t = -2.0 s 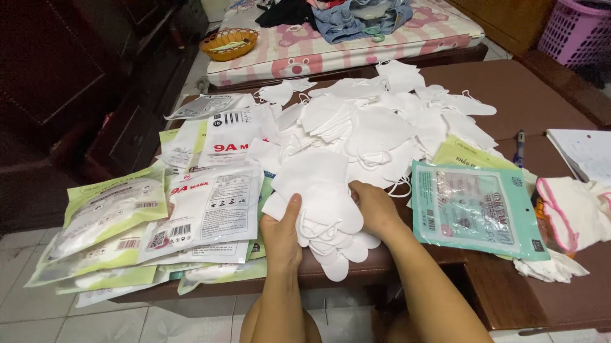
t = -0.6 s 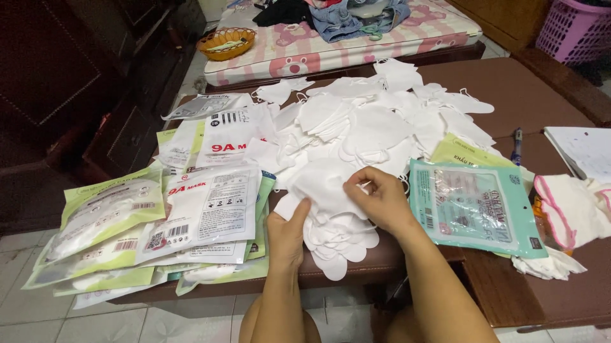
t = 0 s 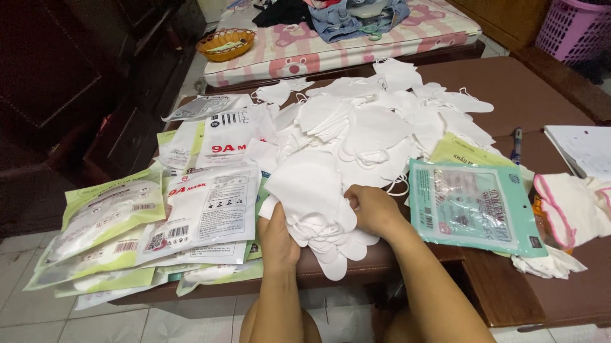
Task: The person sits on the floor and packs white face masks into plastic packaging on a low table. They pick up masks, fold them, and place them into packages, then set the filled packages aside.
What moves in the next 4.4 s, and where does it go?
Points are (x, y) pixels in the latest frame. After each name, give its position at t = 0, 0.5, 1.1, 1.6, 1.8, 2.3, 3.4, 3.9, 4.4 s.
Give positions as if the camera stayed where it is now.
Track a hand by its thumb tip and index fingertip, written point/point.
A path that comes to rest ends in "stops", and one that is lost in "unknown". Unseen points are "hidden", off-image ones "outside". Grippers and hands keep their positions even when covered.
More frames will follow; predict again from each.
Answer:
stack of white face masks: (310, 195) (310, 197) (317, 199) (314, 190) (315, 188) (308, 190) (300, 191) (291, 201) (295, 202)
white face mask: hidden (392, 154) (324, 191) (316, 186) (318, 183) hidden hidden hidden hidden
left hand: (284, 194)/(286, 184) (290, 193)/(286, 183) (311, 196)/(306, 192) (292, 196)/(289, 184) (296, 192)/(291, 182) (290, 188)/(281, 181) (295, 198)/(288, 186) (284, 209)/(272, 192) (287, 212)/(277, 189)
right hand: (344, 216)/(348, 200) (394, 160)/(395, 155) (354, 177)/(353, 173) (357, 200)/(356, 191) (343, 208)/(345, 192) (375, 186)/(383, 177) (427, 278)/(409, 263) unknown

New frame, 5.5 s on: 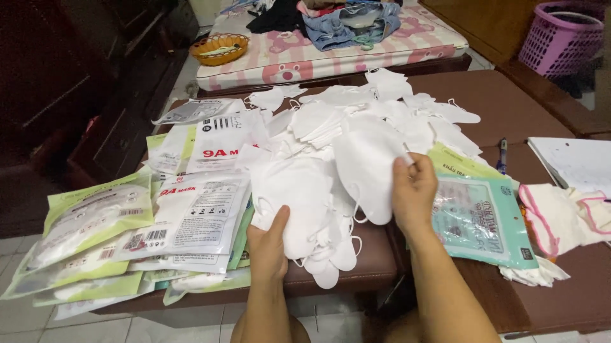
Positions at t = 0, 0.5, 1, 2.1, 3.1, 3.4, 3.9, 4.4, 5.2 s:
stack of white face masks: (294, 203) (303, 205) (291, 206) (291, 204) (298, 208) (299, 206) (296, 205) (324, 192) (332, 199)
white face mask: (368, 167) (309, 198) hidden hidden hidden hidden hidden hidden hidden
white face mask: hidden hidden hidden (353, 171) (300, 205) (301, 203) hidden hidden hidden
white face mask: hidden hidden hidden hidden hidden hidden (359, 180) (334, 191) hidden
left hand: (287, 208)/(281, 195) (309, 205)/(291, 192) (289, 203)/(269, 191) (289, 206)/(274, 195) (295, 205)/(281, 195) (296, 203)/(281, 193) (295, 203)/(277, 192) (312, 170)/(302, 162) (331, 192)/(316, 177)
right hand: (399, 160)/(401, 160) (336, 184)/(335, 185) (335, 216)/(335, 193) (374, 171)/(376, 165) (342, 207)/(343, 188) (341, 214)/(339, 198) (375, 167)/(382, 161) (343, 178)/(361, 152) (376, 174)/(375, 151)

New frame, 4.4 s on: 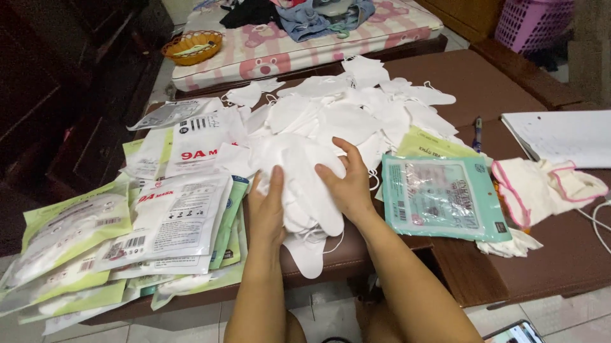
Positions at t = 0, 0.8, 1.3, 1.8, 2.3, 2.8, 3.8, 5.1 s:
stack of white face masks: (301, 183) (310, 189) (311, 194) (305, 170) (292, 185) (292, 180) (312, 173) (361, 154)
small pile of white masks: (307, 248) (307, 248) (307, 248) (307, 248) (307, 248) (307, 248) (307, 248) (343, 226)
left hand: (285, 162)/(277, 155) (306, 182)/(293, 168) (281, 181)/(265, 160) (313, 197)/(292, 159) (304, 198)/(289, 183) (302, 209)/(289, 196) (332, 191)/(314, 175) (335, 201)/(314, 179)
right hand: (319, 168)/(335, 140) (351, 160)/(349, 139) (325, 191)/(322, 178) (315, 204)/(320, 193) (321, 201)/(320, 196) (316, 208)/(317, 189) (331, 187)/(329, 173) (373, 166)/(365, 169)

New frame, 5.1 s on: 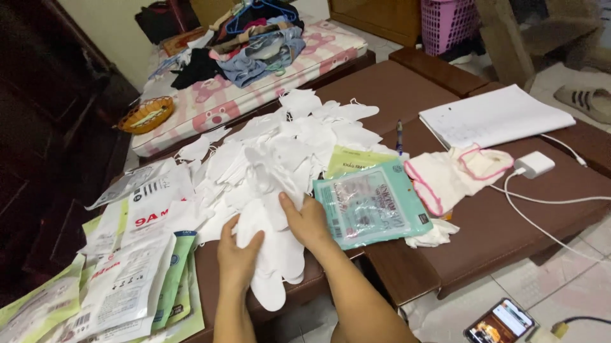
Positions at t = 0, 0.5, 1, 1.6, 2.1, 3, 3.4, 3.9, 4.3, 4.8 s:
stack of white face masks: (275, 186) (336, 150) (309, 202) (283, 215) (287, 217) (281, 215) (273, 221) (268, 235) (302, 233) (324, 234)
teal plastic mask package: (372, 203) (372, 203) (372, 203) (372, 203) (372, 203) (342, 205) (344, 222) (304, 276) (280, 276) (283, 265)
small pile of white masks: (270, 255) (269, 187) (271, 189) hidden hidden hidden hidden hidden hidden hidden
left hand: (261, 234)/(242, 217) (256, 178)/(234, 171) (299, 213)/(293, 203) (301, 206)/(295, 196) (256, 287)/(250, 277) (213, 311)/(208, 301) (246, 224)/(241, 215) (238, 244)/(228, 225) (317, 294)/(294, 259) (320, 295)/(302, 264)
right hand: (282, 195)/(286, 197) (329, 175)/(347, 170) (306, 203)/(336, 203) (289, 221)/(299, 204) (291, 222)/(303, 211) (278, 220)/(293, 218) (277, 226)/(288, 223) (282, 250)/(286, 236) (311, 242)/(311, 232) (338, 238)/(342, 221)

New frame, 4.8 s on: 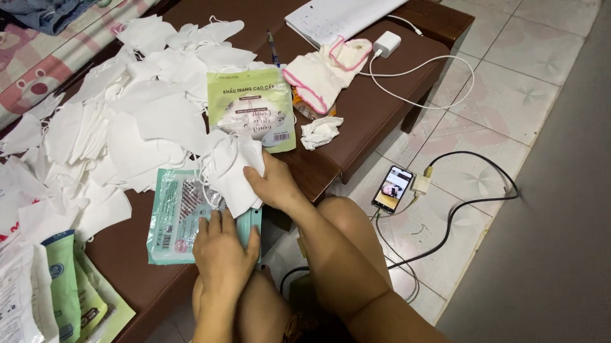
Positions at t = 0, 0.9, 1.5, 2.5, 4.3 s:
stack of white face masks: (234, 171) (219, 207) (202, 203) (180, 179) (147, 156)
teal plastic mask package: (200, 217) (98, 219) (150, 185) (178, 174) (144, 156)
left hand: (252, 228)/(223, 209) (142, 226)/(138, 213) (185, 203)/(178, 186) (220, 214)/(219, 200) (182, 191)/(183, 191)
right hand: (249, 169)/(247, 152) (242, 197)/(234, 190) (220, 202)/(220, 193) (231, 209)/(230, 211) outside

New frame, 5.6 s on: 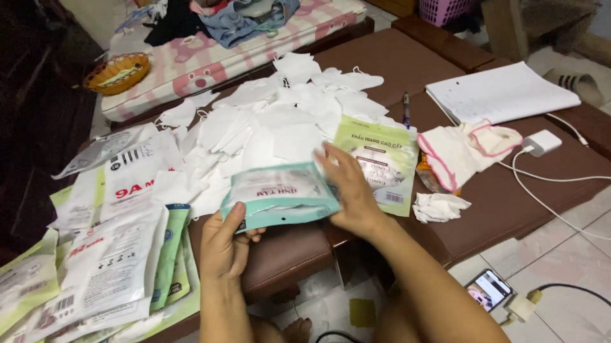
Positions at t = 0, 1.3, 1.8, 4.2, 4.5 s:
stack of white face masks: (282, 191) (267, 247) (272, 245) (267, 236) (273, 237)
teal plastic mask package: (280, 194) (269, 244) (272, 243) (267, 233) (272, 234)
left hand: (242, 206)/(251, 208) (250, 216)/(230, 201) (249, 218)/(230, 203) (246, 228)/(242, 218) (254, 227)/(247, 218)
right hand: (317, 205)/(317, 157) (296, 243)/(281, 239) (268, 256)/(256, 245) (303, 236)/(294, 228) (251, 265)/(251, 229)

